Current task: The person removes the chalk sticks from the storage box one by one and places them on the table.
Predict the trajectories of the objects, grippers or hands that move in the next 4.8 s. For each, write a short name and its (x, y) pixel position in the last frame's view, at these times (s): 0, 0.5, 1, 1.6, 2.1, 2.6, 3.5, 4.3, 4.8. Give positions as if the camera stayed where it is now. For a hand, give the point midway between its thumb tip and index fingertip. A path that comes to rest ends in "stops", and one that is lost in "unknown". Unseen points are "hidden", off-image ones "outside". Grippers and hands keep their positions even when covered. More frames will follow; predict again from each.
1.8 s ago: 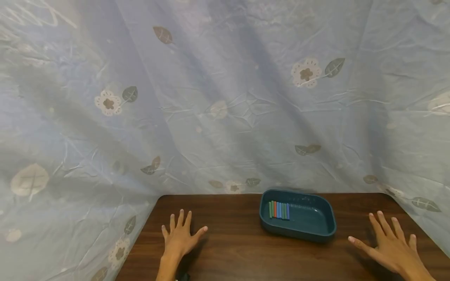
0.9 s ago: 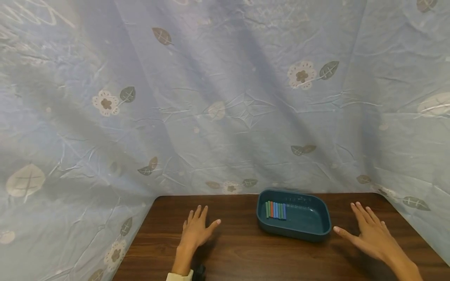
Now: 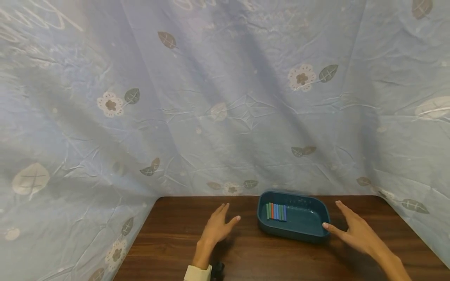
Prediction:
left hand: (233, 210) (240, 208) (246, 206) (251, 205) (256, 206) (258, 208) stops
right hand: (329, 212) (322, 209) (312, 207) (308, 205) (305, 206) (301, 205) (290, 206) (285, 210) (284, 213)

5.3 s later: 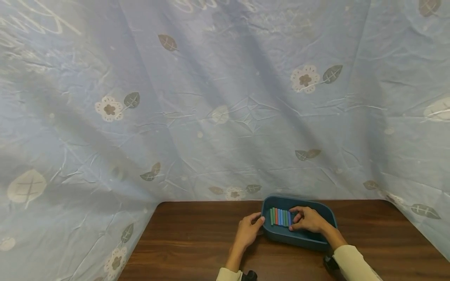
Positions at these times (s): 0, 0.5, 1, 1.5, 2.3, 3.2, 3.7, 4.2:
dark blue chalk stick: (290, 219) (290, 219) (289, 219) (289, 215) (285, 212) (282, 231) (280, 246) (279, 255)
right hand: (289, 219) (288, 219) (288, 218) (288, 214) (284, 209) (282, 229) (280, 243) (278, 251)

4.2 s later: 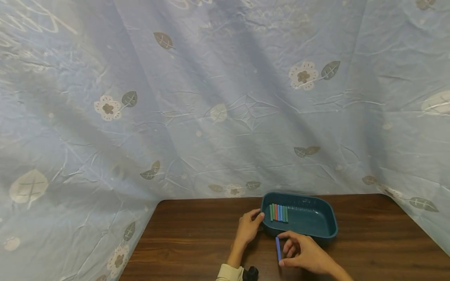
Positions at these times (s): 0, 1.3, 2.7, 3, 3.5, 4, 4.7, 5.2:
dark blue chalk stick: (278, 251) (278, 261) stops
right hand: (278, 247) (277, 259) (277, 259) (278, 254) (279, 245) (280, 231) (284, 214) (285, 209)

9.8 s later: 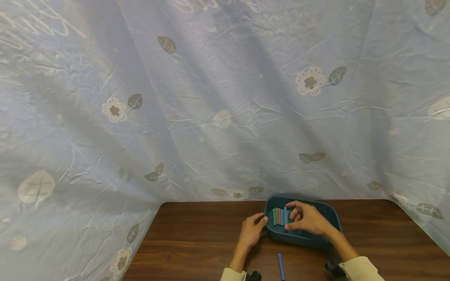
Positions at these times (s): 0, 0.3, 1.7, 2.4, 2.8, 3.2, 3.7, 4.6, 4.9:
teal green chalk stick: (285, 216) (284, 219) (284, 245) (283, 257) (284, 260) (284, 265) stops
right hand: (285, 215) (284, 217) (282, 241) (281, 253) (282, 257) (281, 262) stops

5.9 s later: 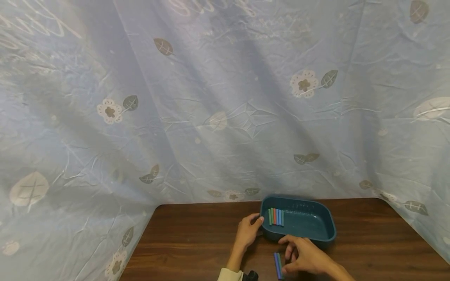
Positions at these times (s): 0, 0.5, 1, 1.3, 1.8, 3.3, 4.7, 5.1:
right hand: (280, 255) (280, 245) (280, 233) (282, 228) (284, 219) (284, 213) (282, 217) (281, 217)

